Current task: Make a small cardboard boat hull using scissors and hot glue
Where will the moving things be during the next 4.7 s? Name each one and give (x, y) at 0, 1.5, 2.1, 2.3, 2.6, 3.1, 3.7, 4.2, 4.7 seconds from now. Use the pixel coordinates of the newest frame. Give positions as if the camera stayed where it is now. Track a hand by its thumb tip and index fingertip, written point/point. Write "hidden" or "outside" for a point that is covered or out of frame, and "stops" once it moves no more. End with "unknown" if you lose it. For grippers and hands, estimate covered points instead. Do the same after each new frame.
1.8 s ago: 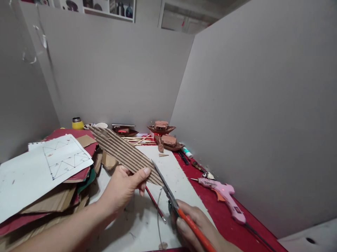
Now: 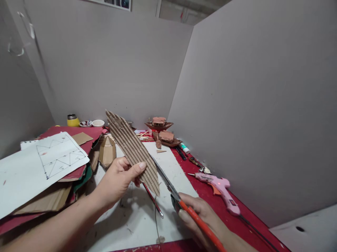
corrugated cardboard piece: (134, 150) (141, 174) (148, 188) (149, 186) (152, 193) (154, 197) (158, 203) (129, 170) (79, 132)
scissors with orange and green handles: (175, 195) (171, 201) (172, 201) (172, 201) (173, 202) (173, 203) (173, 204) (171, 182) (147, 235)
left hand: (147, 164)/(141, 177) (146, 162)/(146, 164) (152, 169)/(153, 174) (148, 163)/(150, 165) (147, 163)/(149, 162) (149, 165)/(151, 164) (154, 170)/(156, 175) (126, 143)/(128, 148) (69, 119)/(69, 110)
right hand: (177, 209)/(184, 219) (170, 224)/(178, 224) (172, 217)/(176, 224) (171, 219)/(176, 224) (169, 218)/(175, 224) (168, 219)/(171, 224) (167, 221)/(168, 222) (168, 196)/(182, 203) (169, 246)/(173, 239)

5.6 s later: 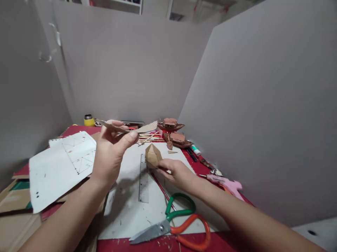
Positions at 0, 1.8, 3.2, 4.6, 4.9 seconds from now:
corrugated cardboard piece: (128, 130) (176, 170) (205, 206) (201, 212) (196, 205)
cardboard boat hull: (153, 156) (191, 162) (236, 192) (228, 193) (222, 189)
left hand: (138, 131)/(126, 124) (173, 179)/(177, 181) (196, 173)/(193, 171) (191, 180)/(192, 171) (196, 180)/(192, 173)
right hand: (157, 170)/(156, 172) (190, 195)/(190, 199) (202, 174)/(193, 172) (197, 180)/(205, 191) (201, 175)/(200, 182)

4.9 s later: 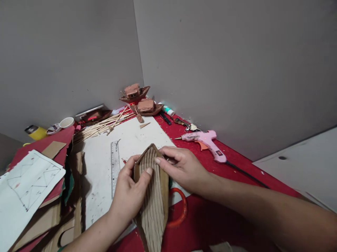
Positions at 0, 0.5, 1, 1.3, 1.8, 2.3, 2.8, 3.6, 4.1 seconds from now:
corrugated cardboard piece: (153, 198) (157, 163) (156, 157) (156, 154) (154, 143) (149, 146) (145, 147) (151, 137) (142, 152)
cardboard boat hull: (153, 198) (157, 166) (158, 160) (157, 157) (156, 146) (150, 149) (146, 150) (152, 140) (142, 155)
left hand: (152, 166)/(150, 157) (156, 174)/(156, 160) (159, 181)/(152, 156) (149, 173)/(142, 151) (139, 161)/(125, 146) (126, 155)/(123, 150) (124, 152)/(127, 150) (126, 155)/(124, 146) (118, 152)/(122, 154)
right hand: (157, 157)/(158, 165) (168, 139)/(168, 144) (168, 139)/(171, 143) (167, 140)/(165, 138) (171, 133)/(171, 130) (165, 142)/(160, 141) (157, 145)/(153, 142) (162, 138)/(158, 136) (151, 159)/(147, 152)

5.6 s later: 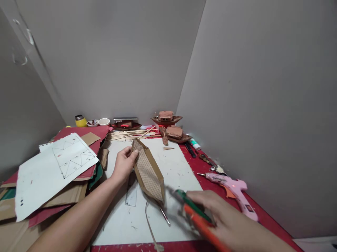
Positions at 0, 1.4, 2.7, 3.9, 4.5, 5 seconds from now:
corrugated cardboard piece: (148, 174) (175, 222) (190, 229) (178, 197) (175, 193) (178, 196)
scissors with orange and green handles: (182, 202) (174, 167) (170, 168) (177, 174) (179, 173) (175, 175)
cardboard boat hull: (150, 174) (188, 220) (210, 227) stops
left hand: (141, 151)/(141, 151) (165, 185)/(165, 170) (166, 187)/(173, 181) (156, 159)/(149, 156) (152, 157)/(145, 152) (153, 160)/(148, 156)
right hand: (191, 219)/(193, 221) (177, 183)/(181, 181) (177, 184)/(180, 181) (179, 195)/(190, 189) (183, 188)/(196, 190) (180, 189)/(192, 189)

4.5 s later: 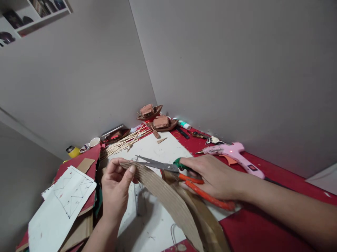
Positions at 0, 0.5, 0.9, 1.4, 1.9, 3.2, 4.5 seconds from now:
corrugated cardboard piece: (166, 195) (171, 196) (172, 198) (169, 202) (169, 204) (171, 206) (145, 175)
scissors with orange and green handles: (172, 168) (170, 171) (170, 173) (171, 172) (174, 163) (171, 173) (193, 133)
left hand: (134, 168)/(128, 164) (138, 170)/(132, 167) (138, 169)/(131, 167) (137, 169)/(131, 166) (139, 168)/(133, 165) (142, 170)/(138, 167) (157, 173)/(158, 173)
right hand: (180, 182)/(193, 178) (179, 184)/(190, 179) (178, 184)/(192, 182) (181, 181)/(193, 180) (176, 175)/(193, 176) (176, 188)/(191, 182) (180, 162)/(187, 156)

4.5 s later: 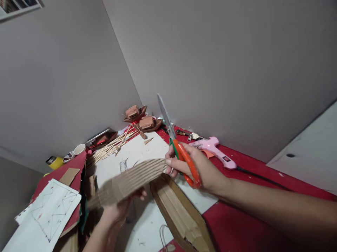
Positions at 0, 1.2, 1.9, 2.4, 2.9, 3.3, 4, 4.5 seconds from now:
corrugated cardboard piece: (129, 181) (94, 183) (91, 183) (90, 183) (87, 184) (87, 183) (101, 183) (112, 183)
scissors with orange and green handles: (172, 134) (157, 182) (161, 185) (161, 188) (161, 186) (161, 184) (160, 182) (164, 164)
left hand: (142, 178)/(144, 177) (121, 177)/(122, 197) (121, 180)/(122, 198) (119, 181)/(121, 195) (120, 178)/(118, 197) (119, 180)/(119, 198) (124, 185)/(127, 201) (129, 187)/(131, 199)
right hand: (161, 164)/(169, 157) (162, 207)/(159, 197) (170, 212)/(168, 201) (168, 219)/(167, 204) (165, 209)/(179, 201) (162, 205)/(177, 196) (165, 208)/(180, 191) (160, 184)/(180, 182)

